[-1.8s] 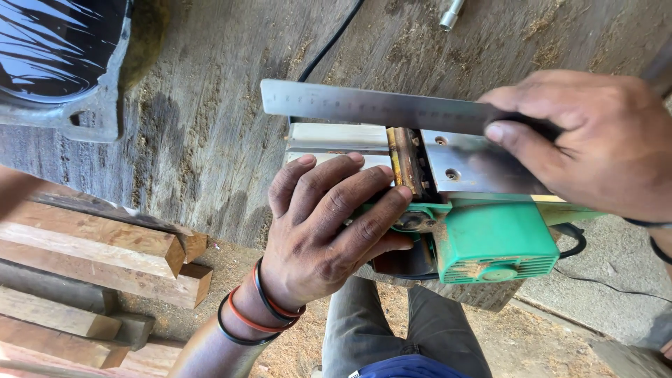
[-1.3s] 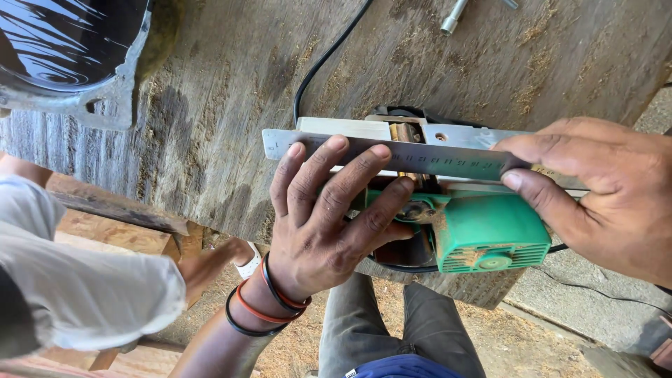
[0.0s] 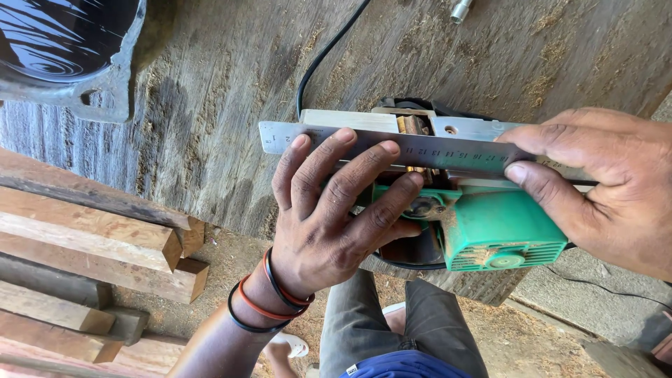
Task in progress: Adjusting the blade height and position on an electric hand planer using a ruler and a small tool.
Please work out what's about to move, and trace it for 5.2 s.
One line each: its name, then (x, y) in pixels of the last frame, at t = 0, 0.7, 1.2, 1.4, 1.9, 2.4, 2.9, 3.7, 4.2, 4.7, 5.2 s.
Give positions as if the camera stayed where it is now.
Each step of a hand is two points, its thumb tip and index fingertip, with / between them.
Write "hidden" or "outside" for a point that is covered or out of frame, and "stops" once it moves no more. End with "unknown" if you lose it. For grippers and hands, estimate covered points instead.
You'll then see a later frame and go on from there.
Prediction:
steel try square ruler: (425, 151) (424, 150) (425, 149) (424, 147) (424, 147) (424, 149) (425, 149) (421, 145) (417, 147) (424, 144) (448, 48)
green electric hand planer: (446, 189) (444, 188) (439, 190) (437, 189) (436, 190) (436, 188) (438, 188) (437, 186) (436, 187) (438, 185) (467, 196)
left hand: (409, 226)/(416, 178) (414, 225)/(412, 176) (411, 226)/(413, 177) (402, 228)/(414, 176) (400, 231)/(413, 176) (406, 227)/(409, 178) (407, 227)/(411, 177) (402, 224)/(410, 173) (404, 223)/(405, 173) (407, 223)/(407, 171) (407, 247)/(404, 194)
right hand: (516, 167)/(501, 141) (515, 164)/(497, 142) (513, 163)/(495, 142) (511, 162)/(496, 143) (511, 163)/(493, 141) (507, 162)/(492, 141) (508, 163)/(492, 140) (510, 159)/(493, 135) (508, 157)/(487, 137) (509, 157)/(496, 132) (491, 81)/(495, 57)

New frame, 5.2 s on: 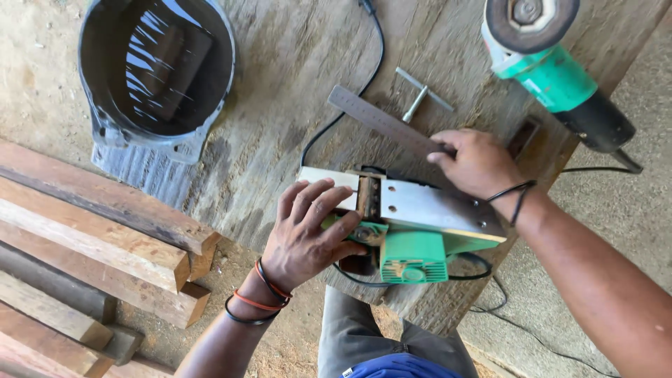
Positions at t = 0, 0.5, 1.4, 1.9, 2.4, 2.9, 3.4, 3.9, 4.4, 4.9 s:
steel try square ruler: (404, 134) (413, 156) stops
T-handle socket wrench: (419, 100) (425, 125) (406, 179) (402, 171) (413, 163) (414, 162) (405, 169) (397, 177) (398, 172) (450, 105)
green electric hand planer: (399, 220) (409, 236) (404, 233) stops
left hand: (362, 253)/(360, 214) (376, 266)/(397, 230) (377, 254)/(375, 250) (383, 251)/(381, 253) (381, 254)/(380, 252) (379, 253)/(381, 249) (378, 255)/(380, 249) (379, 251)/(378, 247) (379, 253)/(378, 248) (378, 260)/(381, 245)
right hand: (430, 157)/(434, 143) (436, 120)/(447, 108) (410, 156)/(410, 148) (406, 153)/(406, 141) (418, 146)/(421, 134) (419, 145)/(424, 133) (410, 158)/(413, 145) (398, 168)/(402, 155) (400, 160)/(401, 151) (442, 107)/(457, 86)

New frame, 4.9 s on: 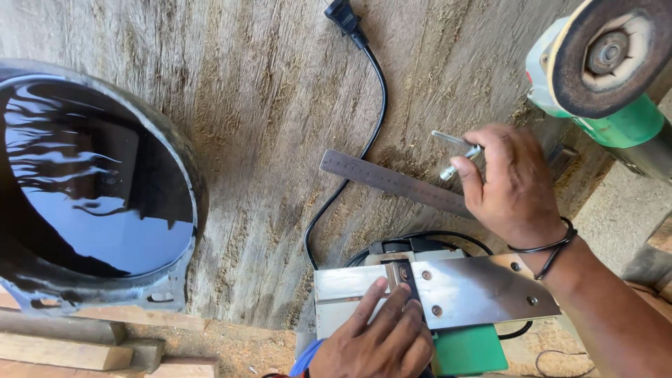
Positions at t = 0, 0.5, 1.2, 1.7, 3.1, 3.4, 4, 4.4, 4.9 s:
steel try square ruler: (420, 192) (421, 162) (398, 216) (393, 218) (385, 217) (384, 218) (387, 219) (481, 203) (518, 227)
T-handle socket wrench: (465, 156) (453, 136) stops
green electric hand planer: (433, 306) (428, 296) (415, 306) (413, 294) (415, 286) (415, 286) (415, 285) (425, 307) (437, 316)
left hand: (412, 346)/(412, 330) (388, 333)/(385, 311) (389, 332)/(380, 309) (392, 323)/(382, 297) (394, 312)/(385, 289) (395, 313)/(385, 289) (392, 314)/(381, 289) (389, 339)/(381, 313) (394, 355)/(397, 327)
right hand: (455, 159)/(473, 138) (453, 196)/(460, 178) (449, 232)/(444, 211) (448, 230)/(440, 214) (447, 224)/(434, 213) (450, 223)/(440, 209) (450, 228)/(444, 209) (546, 224)/(532, 194) (602, 227)/(575, 201)

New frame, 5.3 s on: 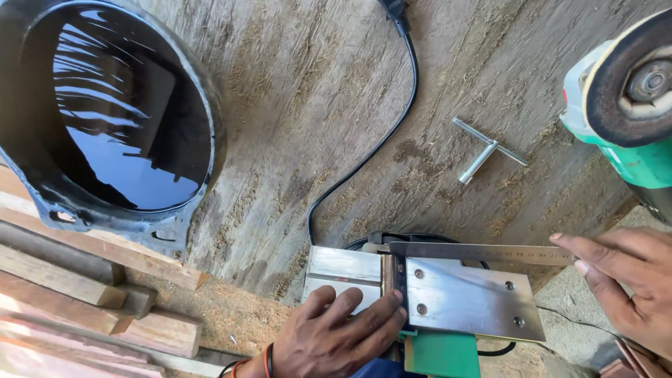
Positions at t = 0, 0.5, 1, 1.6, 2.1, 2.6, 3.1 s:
green electric hand planer: (420, 309) (425, 303) (425, 298) (426, 293) stops
left hand: (375, 334)/(401, 310) (377, 331)/(401, 306) (381, 321)/(401, 303) stops
right hand: (581, 262)/(557, 236) (577, 254)/(552, 226) (575, 255)/(547, 227) (573, 254)/(545, 227) (581, 254)/(546, 228) (586, 246)/(547, 220) (578, 241)/(541, 219)

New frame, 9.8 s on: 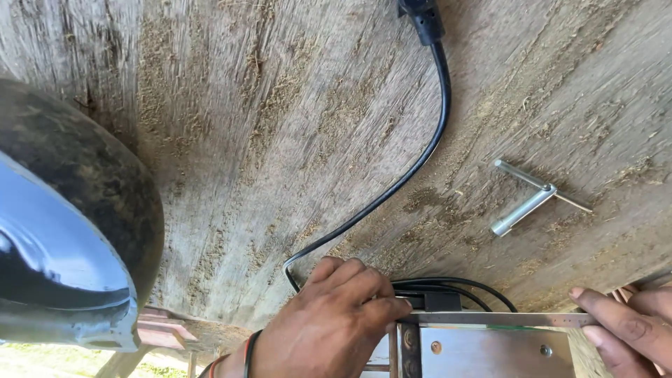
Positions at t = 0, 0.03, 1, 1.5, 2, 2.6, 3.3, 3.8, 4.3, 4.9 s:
steel try square ruler: (509, 319) (509, 319) (510, 327) (511, 329) (511, 329) (511, 329) (510, 334) (511, 327) (510, 323) (511, 321)
left hand: (380, 333)/(402, 313) (381, 332)/(401, 313) (393, 331)/(398, 316) (390, 334)/(400, 316) (383, 334)/(395, 318) (378, 329)/(391, 314) (387, 333)/(392, 318) (375, 329)/(394, 316) (375, 326)/(389, 316) (377, 325)/(386, 316)
right hand: (592, 327)/(581, 292) (594, 326)/(580, 291) (603, 335)/(584, 299) (615, 344)/(591, 307) (605, 338)/(587, 300) (602, 341)/(577, 300) (612, 351)/(582, 318) (592, 344)/(573, 303) stops

